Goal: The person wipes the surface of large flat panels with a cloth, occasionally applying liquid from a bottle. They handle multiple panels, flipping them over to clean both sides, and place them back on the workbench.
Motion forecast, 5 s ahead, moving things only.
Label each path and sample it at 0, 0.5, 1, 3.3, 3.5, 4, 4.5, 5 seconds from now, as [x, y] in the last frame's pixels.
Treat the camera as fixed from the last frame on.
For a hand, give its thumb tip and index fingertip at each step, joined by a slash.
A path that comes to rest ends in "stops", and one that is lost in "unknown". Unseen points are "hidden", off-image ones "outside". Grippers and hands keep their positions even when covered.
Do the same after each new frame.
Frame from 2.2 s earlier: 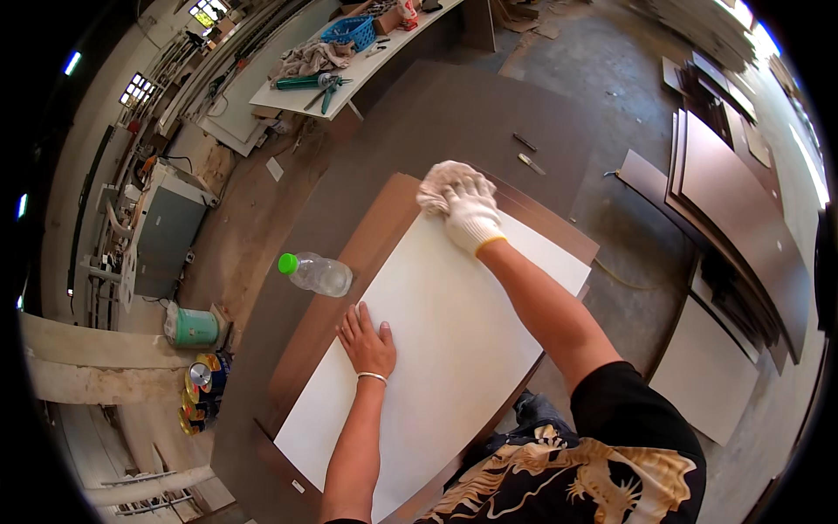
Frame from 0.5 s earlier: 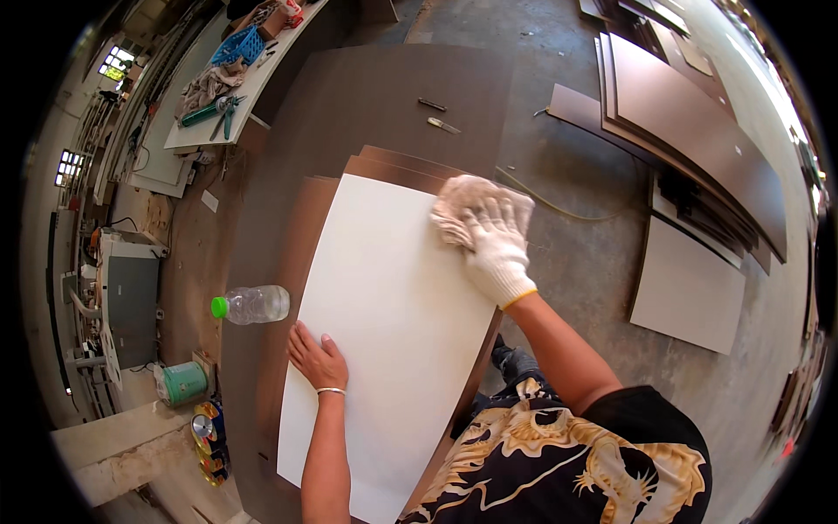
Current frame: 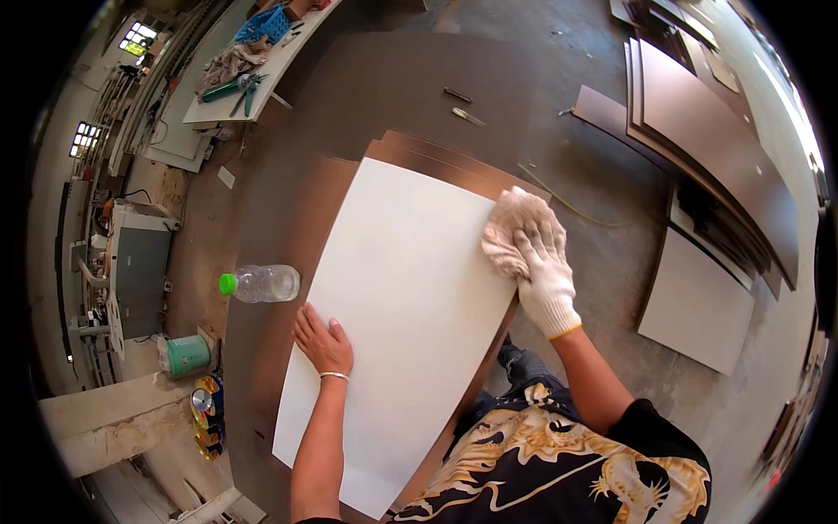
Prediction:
pinkish wiping cloth: [519, 229] [475, 194] [457, 197] [215, 489] [274, 490] [433, 266] [456, 496] [606, 336]
left hand: [333, 320]/[306, 303] [333, 317]/[306, 301] [331, 319]/[305, 303] [429, 438]/[408, 422] [429, 438]/[414, 425] [429, 444]/[390, 435] [426, 427]/[382, 412] [444, 438]/[413, 419]
right hand: [517, 263]/[519, 230] [476, 220]/[478, 190] [450, 220]/[445, 192] [305, 411]/[291, 402] [337, 467]/[324, 464] [484, 224]/[455, 203] [482, 349]/[460, 339] [614, 276]/[600, 268]

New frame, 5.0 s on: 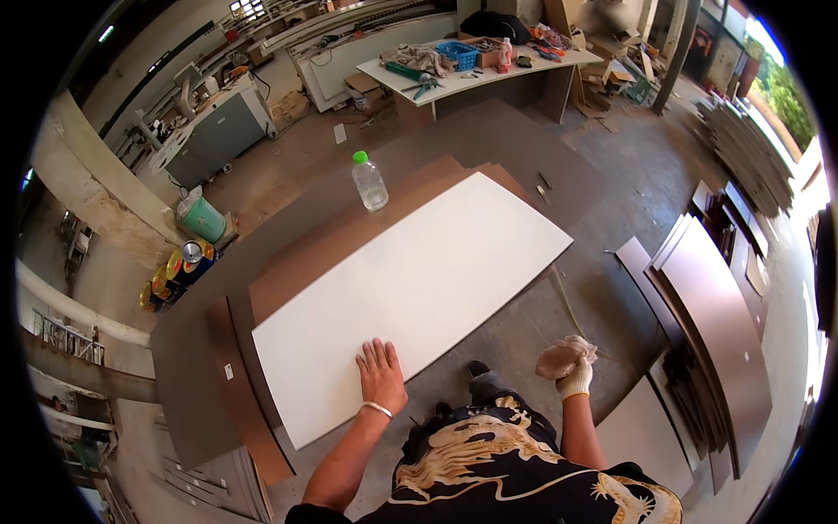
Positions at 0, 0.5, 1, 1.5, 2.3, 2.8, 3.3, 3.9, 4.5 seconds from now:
pinkish wiping cloth: [564, 358] [529, 234] [499, 245] [487, 261] stops
white and bronze panel: [406, 295] [407, 242] [411, 379] [508, 467] [501, 516] outside outside outside outside
left hand: [395, 379]/[386, 344] [319, 323]/[308, 317] [425, 418]/[406, 420] outside outside outside outside outside outside
right hand: [583, 349]/[575, 341] [523, 261]/[513, 241] [483, 286]/[463, 263] [451, 418]/[448, 433] [475, 483]/[483, 479] [499, 490]/[505, 493] [496, 500]/[497, 501] [468, 484]/[460, 476] [454, 484]/[446, 481]

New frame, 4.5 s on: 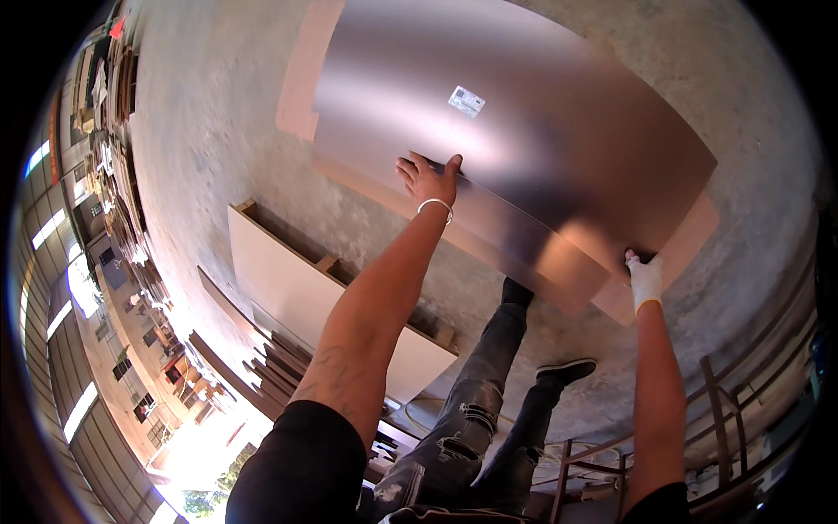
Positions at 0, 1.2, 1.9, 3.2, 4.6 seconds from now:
white and bronze panel: [517, 124] [586, 144] [546, 124] hidden hidden
left hand: [460, 157]/[405, 154] [435, 166]/[393, 147] [450, 157]/[404, 138] [540, 361]/[548, 338] outside
right hand: [631, 253]/[642, 251] [607, 258]/[621, 257] [620, 248]/[633, 250] [550, 426]/[554, 414] outside

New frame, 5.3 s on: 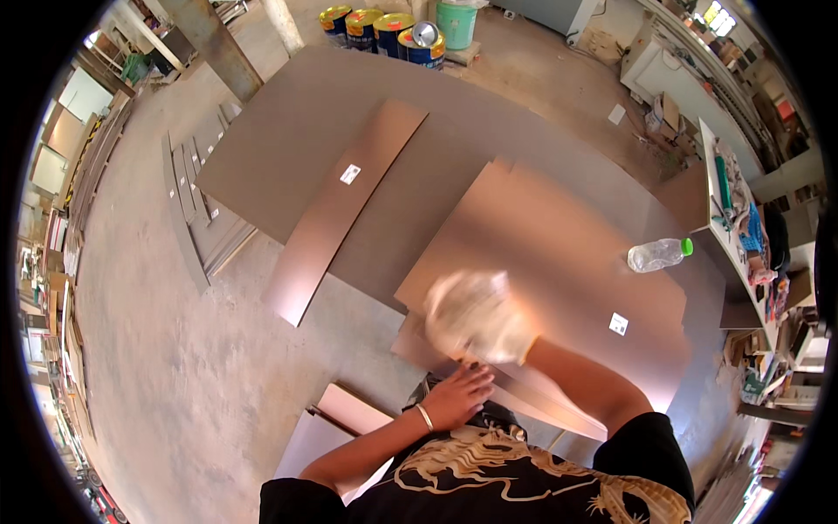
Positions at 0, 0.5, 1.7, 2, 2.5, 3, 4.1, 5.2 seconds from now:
pinkish wiping cloth: [461, 308] [586, 340] [673, 397] [615, 395] [653, 422] [669, 382] [664, 466] [608, 462]
white and bronze panel: [550, 308] [550, 308] [550, 308] [550, 308] [550, 308] [550, 308] [600, 397] [550, 326]
left hand: [477, 407]/[491, 386] [400, 296]/[396, 277] [516, 363]/[533, 339] [537, 360]/[542, 332] [536, 393]/[561, 357] [521, 390]/[545, 345] [535, 433]/[565, 418] [576, 249]/[558, 239]
right hand: [469, 335]/[446, 309] [561, 357]/[569, 326] [661, 376]/[670, 369] [582, 394]/[593, 385] [626, 412]/[644, 399] [646, 377]/[658, 361] [653, 465]/[654, 457] [582, 461]/[590, 451]

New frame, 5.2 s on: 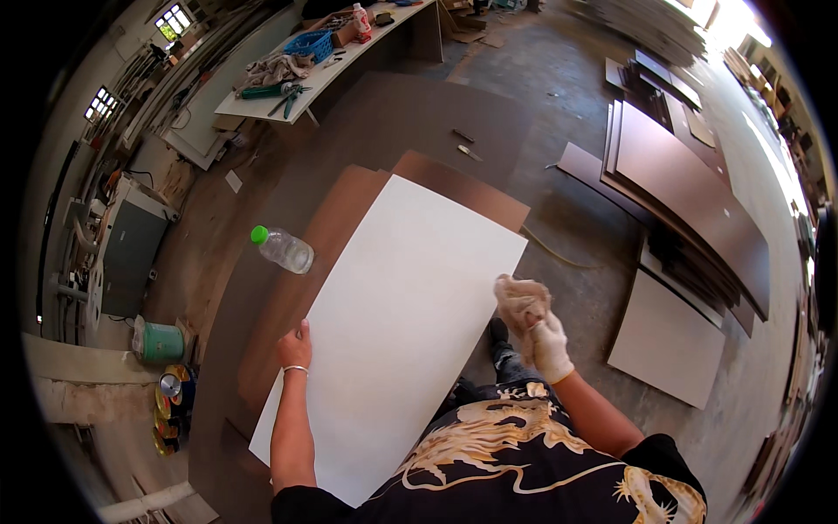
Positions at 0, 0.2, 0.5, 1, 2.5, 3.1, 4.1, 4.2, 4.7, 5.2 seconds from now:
pinkish wiping cloth: [521, 304] [428, 373] [517, 240] [406, 176] [422, 298] [510, 240] [356, 253] [314, 320] [303, 466] [275, 440]
left hand: [303, 322]/[299, 335] [283, 316]/[282, 320] [388, 354]/[370, 331] [408, 357]/[394, 334] [393, 366]/[368, 350] [397, 366]/[370, 346] [386, 431]/[363, 419] [391, 429]/[368, 416] [395, 419]/[375, 409] [394, 419]/[371, 406]
right hand: [525, 320]/[519, 302] [438, 402]/[417, 393] [505, 268]/[503, 237] [394, 192]/[389, 174] [421, 328]/[404, 308] [504, 278]/[493, 247] [360, 265]/[336, 255] [332, 337]/[304, 331] [317, 468]/[304, 471] [289, 447]/[273, 445]

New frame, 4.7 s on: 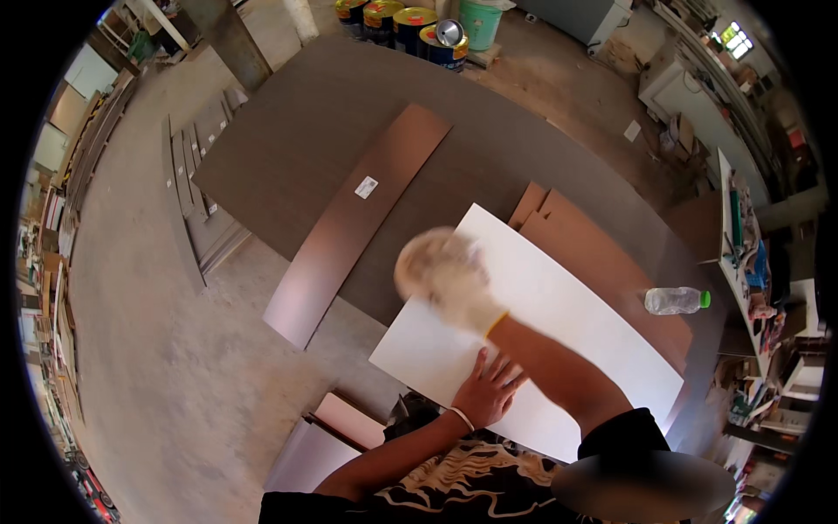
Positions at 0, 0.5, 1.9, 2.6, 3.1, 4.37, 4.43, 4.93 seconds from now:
pinkish wiping cloth: [436, 265] [469, 223] [480, 220] [393, 331] [448, 270] [454, 380] [466, 389] [606, 467]
white and bronze panel: [530, 334] [530, 334] [530, 334] [530, 334] [540, 326] [568, 386] stops
left hand: [511, 396]/[522, 375] [514, 398]/[528, 371] [519, 393]/[532, 369] [529, 390]/[540, 364] [522, 394]/[536, 374] [382, 411]/[382, 394] [393, 393]/[393, 374] [356, 317]/[343, 301]
right hand: [437, 287]/[426, 262] [459, 244]/[457, 215] [465, 252]/[459, 232] [416, 351]/[389, 330] [453, 309]/[442, 288] [443, 413]/[432, 391] [452, 418]/[444, 398] [587, 478]/[586, 469]

